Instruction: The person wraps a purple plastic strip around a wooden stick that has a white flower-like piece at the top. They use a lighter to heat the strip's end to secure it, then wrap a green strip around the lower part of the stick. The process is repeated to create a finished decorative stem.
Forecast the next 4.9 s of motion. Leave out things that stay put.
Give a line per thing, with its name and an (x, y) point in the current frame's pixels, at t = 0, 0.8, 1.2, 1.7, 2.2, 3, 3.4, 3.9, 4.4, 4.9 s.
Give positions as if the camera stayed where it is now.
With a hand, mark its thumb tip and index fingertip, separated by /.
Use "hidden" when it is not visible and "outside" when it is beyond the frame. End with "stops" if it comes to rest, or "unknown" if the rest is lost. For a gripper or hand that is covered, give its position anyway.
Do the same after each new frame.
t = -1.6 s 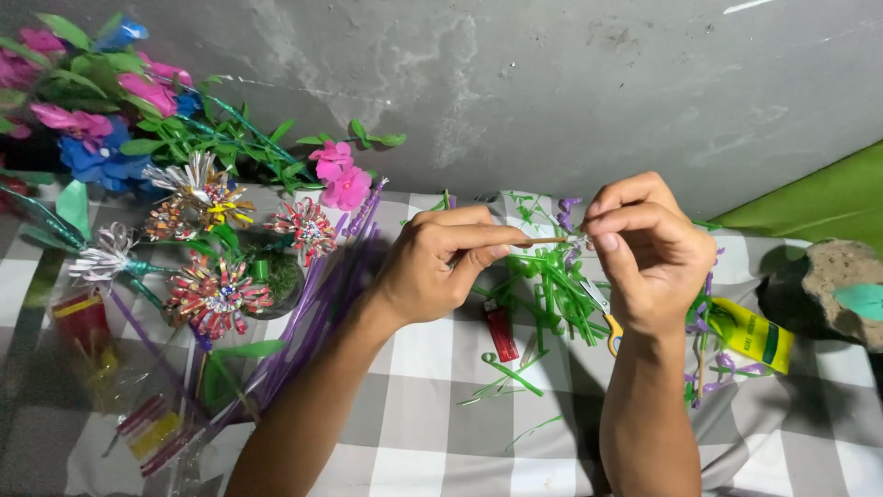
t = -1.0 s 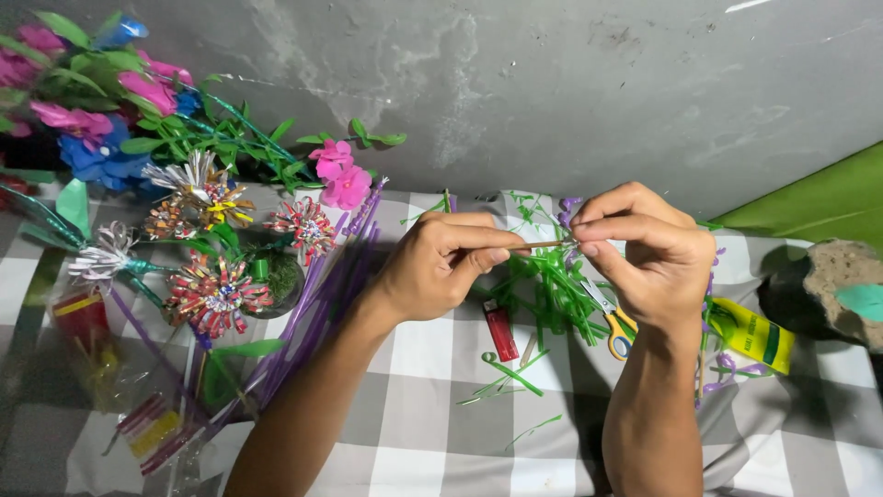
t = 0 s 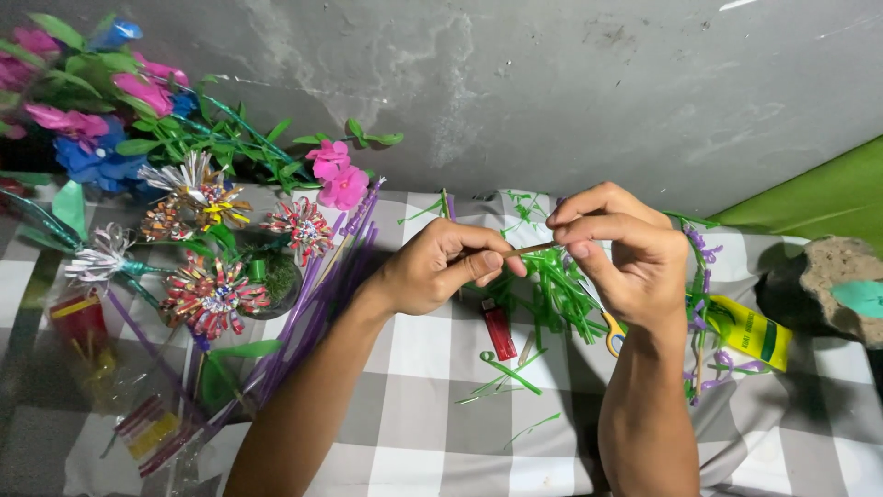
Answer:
wooden stick with white flower tip: (533, 248) (441, 143) (425, 128) (339, 112) (311, 116) (498, 218) (494, 200) (469, 174) (386, 134) (424, 149)
purple plastic strip: hidden hidden hidden hidden hidden (524, 251) (493, 251) (515, 268) (455, 247) (456, 272)
short translucent glue stick: (527, 347) (527, 347) (527, 347) (527, 347) (527, 347) (527, 347) (527, 347) (527, 347) (527, 347) (544, 334)
left hand: (501, 257)/(521, 275) (427, 172)/(459, 171) (417, 167)/(428, 157) (343, 169)/(367, 162) (311, 175)/(341, 171) (499, 265)/(508, 255) (514, 243)/(518, 243) (504, 219)/(504, 216) (433, 172)/(439, 171) (455, 190)/(464, 187)
right hand: (567, 238)/(559, 238) (549, 243)/(544, 239) (619, 217)/(619, 215) (401, 277)/(393, 268) (366, 247)/(385, 252) (532, 252)/(537, 242) (552, 203)/(540, 199) (501, 233)/(497, 226) (560, 249)/(559, 253) (533, 355)/(522, 338)

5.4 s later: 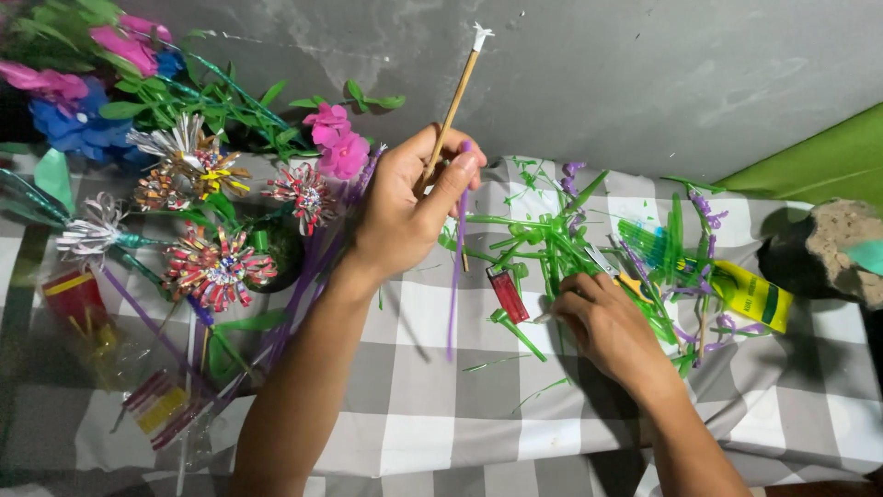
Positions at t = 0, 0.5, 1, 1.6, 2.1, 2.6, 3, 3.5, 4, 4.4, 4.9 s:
wooden stick with white flower tip: (451, 116) (485, 138) (505, 144) (511, 159) (490, 149) (493, 148) (480, 137) (459, 129) stops
purple plastic strip: (457, 251) (419, 282) (431, 282) (418, 294) (401, 290) (401, 289) (401, 287) (399, 290) (391, 290) stops
red lighter: (506, 294) (506, 294) (506, 294) (506, 294) (506, 294) (505, 286) (546, 269) (557, 188) (538, 189) stops
short translucent glue stick: (571, 290) (590, 276) (548, 250) (564, 220) (521, 191) (523, 185) (517, 190) (509, 169) stops
left hand: (472, 158)/(481, 163) (506, 185)/(508, 188) (527, 192)/(523, 209) (515, 213)/(523, 193) (503, 209)/(505, 198) (502, 204)/(512, 194) (496, 203)/(503, 187) (495, 182)/(492, 163) (487, 186)/(489, 166) stops
right hand: (563, 319)/(558, 317) (588, 289)/(584, 272) (545, 260)/(547, 248) (559, 230)/(559, 226) (504, 269)/(511, 262) (506, 302)/(512, 277) (537, 276)/(550, 250) (587, 153)/(536, 185) (550, 161)/(516, 199) (548, 168)/(515, 200) (551, 168)/(517, 201)

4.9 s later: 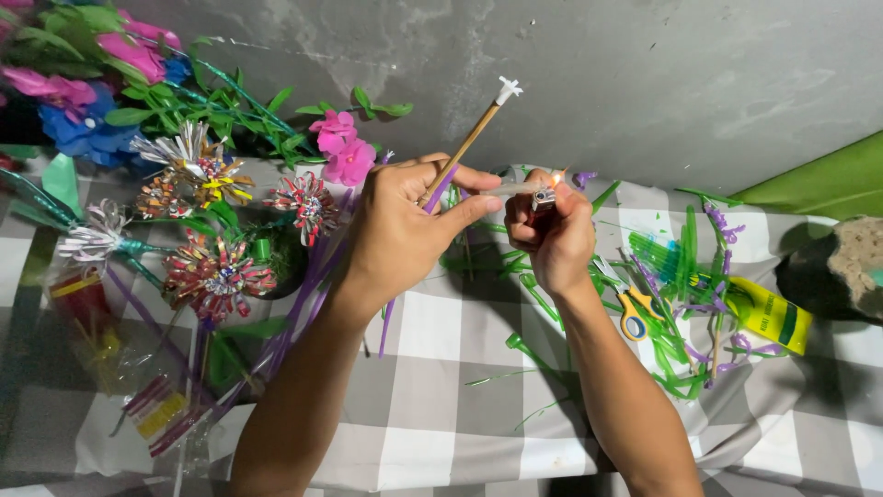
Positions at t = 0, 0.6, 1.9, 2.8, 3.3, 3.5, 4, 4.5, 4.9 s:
wooden stick with white flower tip: (465, 145) (467, 145) (462, 143) (497, 152) (551, 181) (553, 182) (560, 188) stops
purple plastic strip: (389, 306) (388, 308) (397, 305) (425, 324) hidden hidden hidden hidden hidden
red lighter: (544, 208) (545, 209) (492, 271) hidden hidden hidden hidden hidden hidden
short translucent glue stick: (516, 189) (517, 190) (517, 188) (605, 174) (593, 185) (599, 182) (607, 182) stops
left hand: (494, 199)/(495, 183) (496, 202)/(498, 185) (496, 199)/(498, 178) (484, 177)/(504, 210) (526, 198)/(513, 231) (528, 196)/(518, 231) (537, 204)/(547, 215) (531, 212)/(534, 221) (525, 212)/(537, 229)
right hand: (560, 180)/(525, 212) (562, 185)/(527, 215) (496, 273)/(496, 272) (603, 188)/(595, 172) (593, 196)/(598, 179) (597, 195)/(605, 179) (605, 191)/(615, 175) (610, 193)/(620, 178) (609, 196)/(619, 181)

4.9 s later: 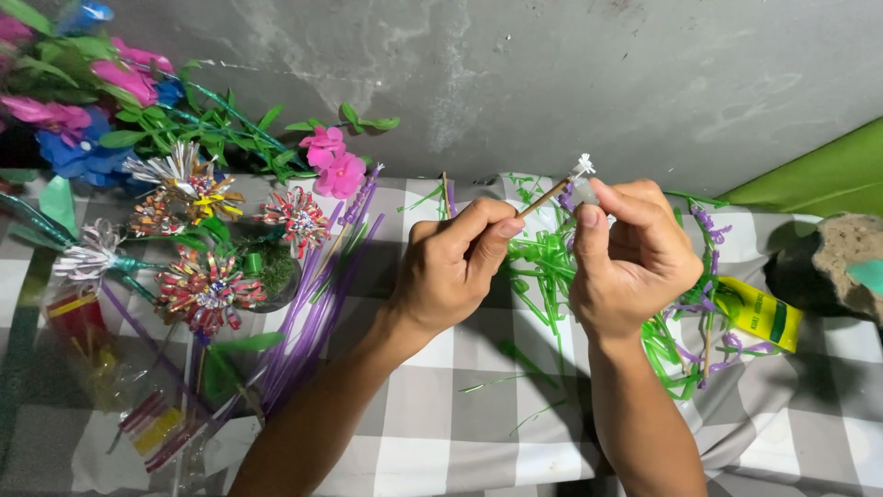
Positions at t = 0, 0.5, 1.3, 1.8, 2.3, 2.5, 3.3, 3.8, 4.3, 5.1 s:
wooden stick with white flower tip: (538, 202) (537, 206) (521, 196) (538, 210) (536, 215) (536, 216) (535, 225) (536, 240) (530, 198) (508, 172)
purple plastic strip: hidden (517, 236) (501, 230) (518, 240) (512, 250) (510, 255) (482, 287) (481, 292) (503, 246) (493, 216)
short translucent glue stick: (585, 192) (583, 196) (595, 204) (585, 200) (583, 203) (581, 204) (579, 203) (580, 215) (578, 192) (700, 221)
left hand: (503, 220)/(517, 236) (504, 223)/(514, 246) (489, 217)/(500, 242) (506, 224)/(513, 252) (503, 225)/(509, 264) (502, 226)/(509, 268) (511, 223)/(518, 278) (515, 236)/(516, 289) (508, 214)/(511, 242) (489, 198)/(490, 215)
right hand: (584, 202)/(594, 187) (585, 204)/(590, 190) (598, 214)/(603, 205) (584, 211)/(599, 199) (580, 215)/(595, 205) (578, 213)/(596, 209) (575, 202)/(587, 218) (563, 203)/(570, 222) (588, 195)/(592, 185) (732, 234)/(702, 215)

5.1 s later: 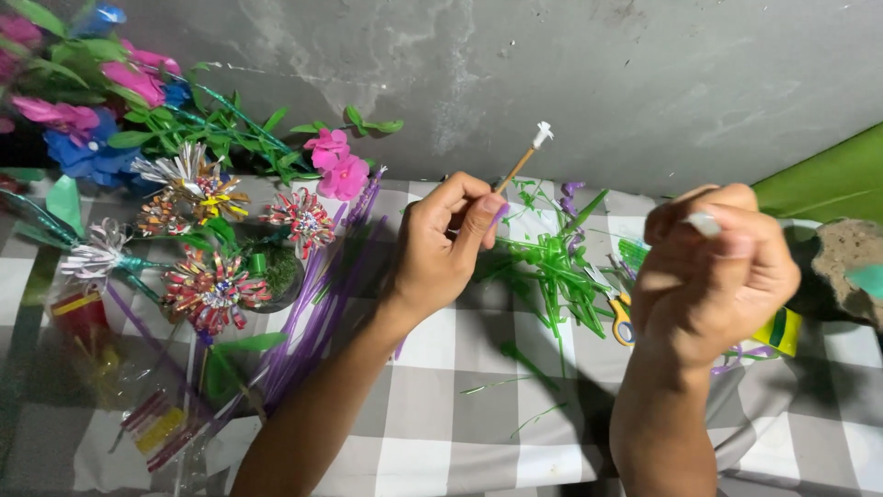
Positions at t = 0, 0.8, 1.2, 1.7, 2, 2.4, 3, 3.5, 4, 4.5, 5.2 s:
wooden stick with white flower tip: (512, 175) (481, 145) (487, 153) (484, 161) (511, 186) (517, 192) (518, 205) (490, 231) (512, 242) (511, 256) (520, 250)
purple plastic strip: (497, 218) (456, 260) (473, 262) (534, 181) (551, 183) (556, 186) (555, 197) (537, 225) (535, 244) (528, 259) (554, 251)
left hand: (493, 200)/(493, 218) (469, 173)/(468, 164) (476, 183)/(480, 174) (465, 186)/(486, 176) (489, 205)/(502, 191) (496, 207)/(510, 195) (504, 217)/(513, 214) (501, 225)/(495, 245) (502, 226)/(485, 273) (508, 238)/(502, 288) (525, 261)/(518, 266)
right hand: (733, 237)/(703, 219) (455, 322)/(463, 317) (493, 233)/(493, 223) (546, 184)/(530, 182) (549, 182)/(545, 180) (549, 185)/(549, 184) (544, 194)/(546, 191) (515, 213)/(524, 216) (520, 238)/(524, 235) (510, 264)/(516, 252) (523, 252)/(531, 246)

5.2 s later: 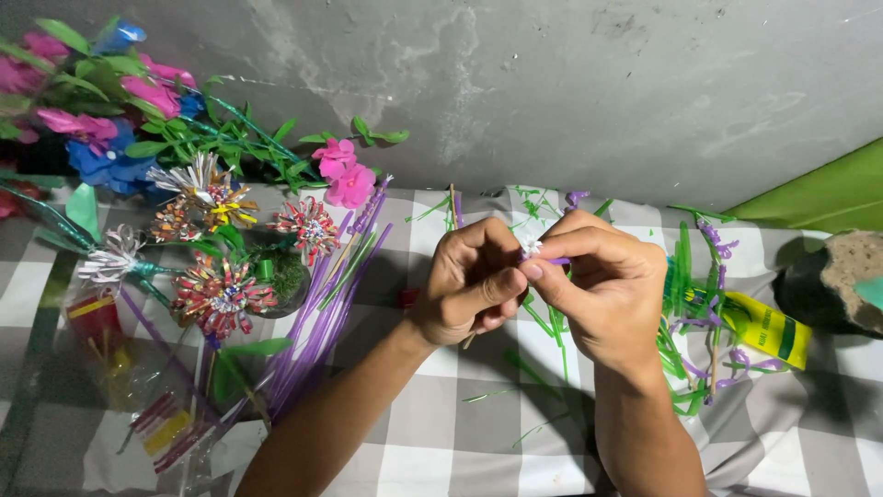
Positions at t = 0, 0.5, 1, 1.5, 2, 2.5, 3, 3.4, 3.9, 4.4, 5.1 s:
wooden stick with white flower tip: (521, 260) (525, 255) (526, 251) (522, 246) (518, 247) (518, 243) (526, 242) (534, 240) (539, 240) (534, 248) (542, 239)
purple plastic strip: (555, 261) (564, 254) (554, 250) (554, 246) (546, 240) (539, 236) (551, 234) (549, 229) (559, 214) stops
left hand: (526, 271)/(519, 275) (531, 260)/(519, 273) (531, 255)/(521, 272) (527, 247)/(518, 268) (525, 246)/(522, 267) (520, 244)/(529, 263) (532, 251)/(539, 258) (534, 248)/(538, 267) (539, 250)/(530, 259) (553, 268)/(538, 249) (544, 253)/(539, 251)
right hand: (524, 262)/(532, 256) (536, 248)/(538, 252) (538, 245)/(538, 253) (540, 237)/(538, 243) (527, 242)/(528, 247) (531, 235)/(538, 237) (534, 238)/(534, 244) (539, 236)/(539, 252) (554, 220)/(555, 227) stops

